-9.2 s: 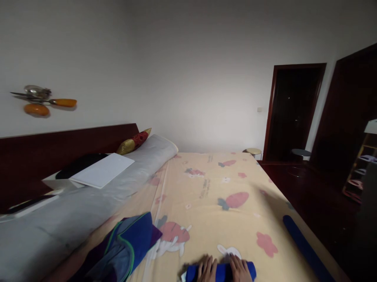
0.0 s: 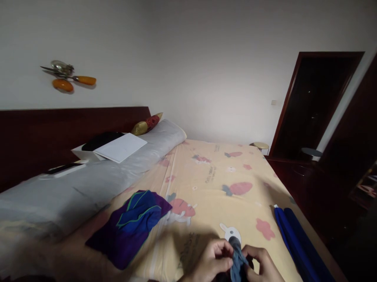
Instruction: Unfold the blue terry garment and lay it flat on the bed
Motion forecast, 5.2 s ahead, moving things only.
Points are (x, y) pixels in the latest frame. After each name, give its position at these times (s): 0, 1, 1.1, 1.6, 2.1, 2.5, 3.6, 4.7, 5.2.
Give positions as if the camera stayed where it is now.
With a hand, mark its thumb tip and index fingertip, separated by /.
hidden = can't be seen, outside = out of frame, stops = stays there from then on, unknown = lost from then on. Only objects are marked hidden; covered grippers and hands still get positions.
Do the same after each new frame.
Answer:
gray-blue terry towel: (237, 262) (236, 245) (236, 245) (235, 236) (234, 237) (227, 240) (224, 231) (225, 229) (225, 237)
left hand: (234, 262)/(231, 257) (208, 226)/(213, 212) (208, 224)/(213, 212) (190, 207)/(192, 206) (194, 214)/(193, 214) (177, 216)/(187, 209) (150, 196)/(151, 194) (144, 195)/(144, 192) (155, 201)/(154, 204)
right hand: (243, 263)/(243, 267) (263, 235)/(259, 223) (263, 235)/(259, 223) (282, 227)/(284, 225) (283, 226)/(290, 227) (284, 226)/(290, 233) (297, 225)/(306, 229) (298, 224)/(306, 228) (304, 222)/(312, 229)

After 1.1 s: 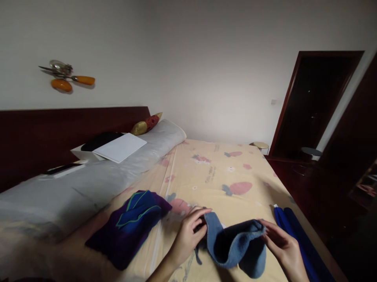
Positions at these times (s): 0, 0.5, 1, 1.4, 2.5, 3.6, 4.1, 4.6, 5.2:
gray-blue terry towel: (236, 245) (235, 236) (233, 237) (227, 240) (224, 232) (224, 230) (224, 237) (223, 230) (225, 232)
left hand: (208, 224)/(212, 213) (190, 207)/(191, 206) (194, 214)/(192, 214) (177, 216)/(186, 209) (150, 197)/(150, 194) (143, 195)/(143, 193) (155, 201)/(153, 204) unknown
right hand: (262, 235)/(259, 223) (282, 227)/(284, 225) (283, 226)/(289, 227) (283, 226)/(290, 233) (297, 225)/(306, 229) (298, 224)/(306, 228) (304, 222)/(311, 229) stops

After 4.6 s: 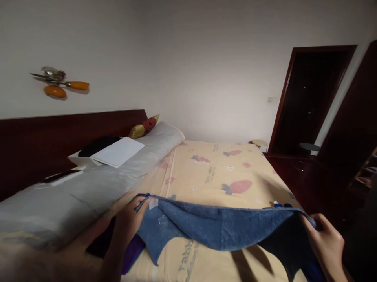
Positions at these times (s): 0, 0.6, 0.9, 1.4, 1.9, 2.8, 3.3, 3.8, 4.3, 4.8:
gray-blue terry towel: (224, 230) (224, 231) (224, 232) (224, 233) (223, 263) (222, 203) (221, 229) (220, 237) (216, 236) (218, 232)
right hand: (301, 217)/(308, 223) (300, 216)/(308, 223) (300, 216)/(307, 223) (303, 215)/(309, 222) (314, 240)/(315, 246) (292, 224)/(293, 224) (297, 266)/(292, 262) (300, 269)/(297, 268) (259, 243)/(257, 231) unknown

